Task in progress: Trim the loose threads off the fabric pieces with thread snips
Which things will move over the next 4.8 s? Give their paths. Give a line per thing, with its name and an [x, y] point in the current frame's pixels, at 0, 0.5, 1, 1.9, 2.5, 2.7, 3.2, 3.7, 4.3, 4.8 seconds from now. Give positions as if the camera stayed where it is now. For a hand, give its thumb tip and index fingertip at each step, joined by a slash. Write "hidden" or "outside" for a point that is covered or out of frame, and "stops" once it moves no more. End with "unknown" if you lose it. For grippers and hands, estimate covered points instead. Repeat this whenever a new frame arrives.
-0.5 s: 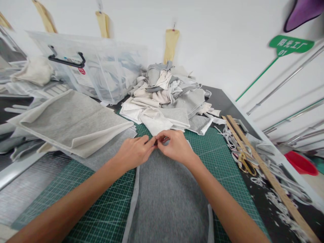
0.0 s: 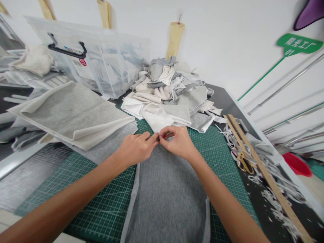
blue-handled thread snips: [153, 140] [157, 139] [156, 138] [155, 139] [143, 136] [139, 131] [140, 133] [143, 135] stops
left hand: [156, 142]/[157, 135] [157, 143]/[157, 134] [157, 142]/[156, 133] [157, 142]/[154, 137] [150, 136]/[148, 130] [146, 131]/[143, 125] [146, 133]/[145, 128] [148, 136]/[147, 130] [148, 137]/[146, 131] [150, 139]/[149, 131]
right hand: [162, 137]/[158, 138] [164, 136]/[161, 137] [164, 135]/[161, 136] [162, 136]/[160, 137] [171, 128]/[173, 127] [173, 126]/[176, 124] [203, 128]/[208, 126] [276, 168]/[277, 167] [279, 187]/[272, 183] [228, 230]/[220, 221]

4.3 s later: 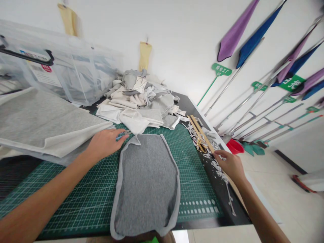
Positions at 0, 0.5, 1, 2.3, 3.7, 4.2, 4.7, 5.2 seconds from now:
grey fabric piece with curled edges: [147, 177] [147, 177] [147, 178] [150, 180] [152, 178] [152, 180] stops
blue-handled thread snips: [122, 136] [124, 135] [127, 141] [159, 222] [157, 230] [163, 236] [169, 233] [172, 230]
left hand: [128, 136]/[125, 132] [130, 136]/[129, 132] [135, 143]/[135, 137] [173, 230]/[172, 215] [162, 234]/[162, 209] [168, 242]/[169, 220] [173, 238]/[177, 216] [174, 235]/[179, 217]
right hand: [216, 154]/[214, 154] [187, 182]/[182, 178] [174, 226]/[164, 218] [182, 221]/[182, 212] [179, 219]/[181, 218] [179, 219]/[181, 219] stops

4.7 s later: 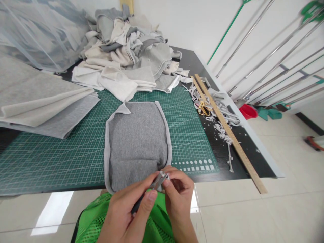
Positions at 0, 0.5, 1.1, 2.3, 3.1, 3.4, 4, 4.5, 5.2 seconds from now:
blue-handled thread snips: [151, 190] [153, 188] [152, 187] [123, 175] [123, 176] [123, 176] [124, 176] [103, 170] [79, 183]
left hand: [155, 194]/[161, 176] [155, 192]/[162, 176] [155, 189]/[162, 173] [128, 176]/[131, 164] [128, 178]/[131, 165] [128, 178]/[130, 164] [129, 178]/[131, 164] [100, 177]/[109, 161] [77, 190]/[88, 172]
right hand: [163, 180]/[166, 179] [163, 180]/[166, 179] [163, 180]/[166, 179] [155, 172]/[154, 167] [225, 133]/[225, 134] [229, 118]/[228, 119] [224, 120]/[225, 119] [180, 163]/[176, 158] [122, 187]/[112, 183]

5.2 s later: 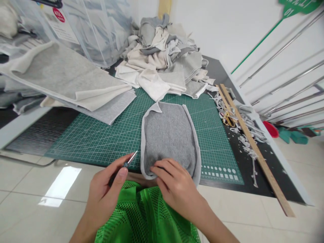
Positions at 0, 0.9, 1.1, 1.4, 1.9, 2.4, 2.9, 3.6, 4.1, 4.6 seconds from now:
blue-handled thread snips: [127, 164] [149, 156] [147, 155] [146, 153] [144, 148] [145, 147] [146, 151] [143, 163] [150, 166] [154, 169]
left hand: [127, 169]/[131, 157] [157, 156]/[157, 160] [156, 154]/[156, 158] [157, 151]/[155, 158] [155, 146]/[149, 156] [155, 145]/[151, 154] [157, 148]/[155, 156] [145, 163]/[153, 150] [154, 170]/[160, 155] [157, 171]/[164, 156]
right hand: [159, 175]/[150, 170] [164, 169]/[159, 157] [170, 164]/[161, 155] [168, 165]/[162, 150] [163, 165]/[155, 159] [163, 159]/[156, 155] [171, 159]/[165, 155] [164, 161]/[155, 162] [164, 162]/[156, 166] [165, 163]/[157, 164]

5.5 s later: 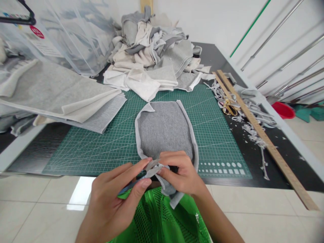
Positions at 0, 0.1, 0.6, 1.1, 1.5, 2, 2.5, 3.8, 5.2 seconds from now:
grey fabric piece with curled edges: [166, 140] [165, 140] [166, 141] [166, 141] [165, 141] [166, 139] [168, 131] [174, 129] [171, 132]
blue-handled thread snips: [142, 177] [142, 177] [143, 177] [144, 174] [144, 174] [144, 164] [173, 142] [163, 139] [161, 154]
left hand: [144, 179]/[151, 162] [145, 179]/[152, 162] [147, 179]/[153, 161] [146, 179]/[152, 161] [145, 177]/[151, 161] [147, 165]/[153, 156] [180, 141]/[184, 142] [172, 138]/[170, 133] [165, 155]/[172, 143]
right hand: [154, 170]/[146, 173] [154, 169]/[146, 172] [153, 171]/[147, 174] [154, 170]/[149, 175] [154, 169]/[150, 176] [156, 163]/[156, 171] [182, 141]/[175, 147] [193, 134]/[189, 131] [174, 147]/[171, 144]

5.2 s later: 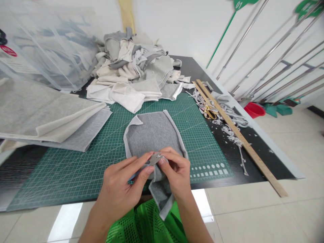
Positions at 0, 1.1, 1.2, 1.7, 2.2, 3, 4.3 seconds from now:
grey fabric piece with curled edges: [154, 143] [162, 133] [162, 131] [163, 136] [164, 146] [158, 154] [158, 154]
blue-handled thread snips: [145, 167] [185, 143] [183, 141] [172, 135] [134, 151] [138, 156] [140, 158]
left hand: [150, 167]/[155, 155] [191, 141]/[192, 145] [190, 140]/[190, 142] [180, 135]/[177, 131] [142, 152]/[141, 146] [143, 156]/[145, 149] [145, 159]/[146, 150]
right hand: [159, 158]/[154, 156] [188, 144]/[185, 143] [189, 144]/[185, 143] [181, 146]/[180, 143] [171, 178]/[163, 159] [180, 141]/[177, 141] [231, 124]/[224, 121]

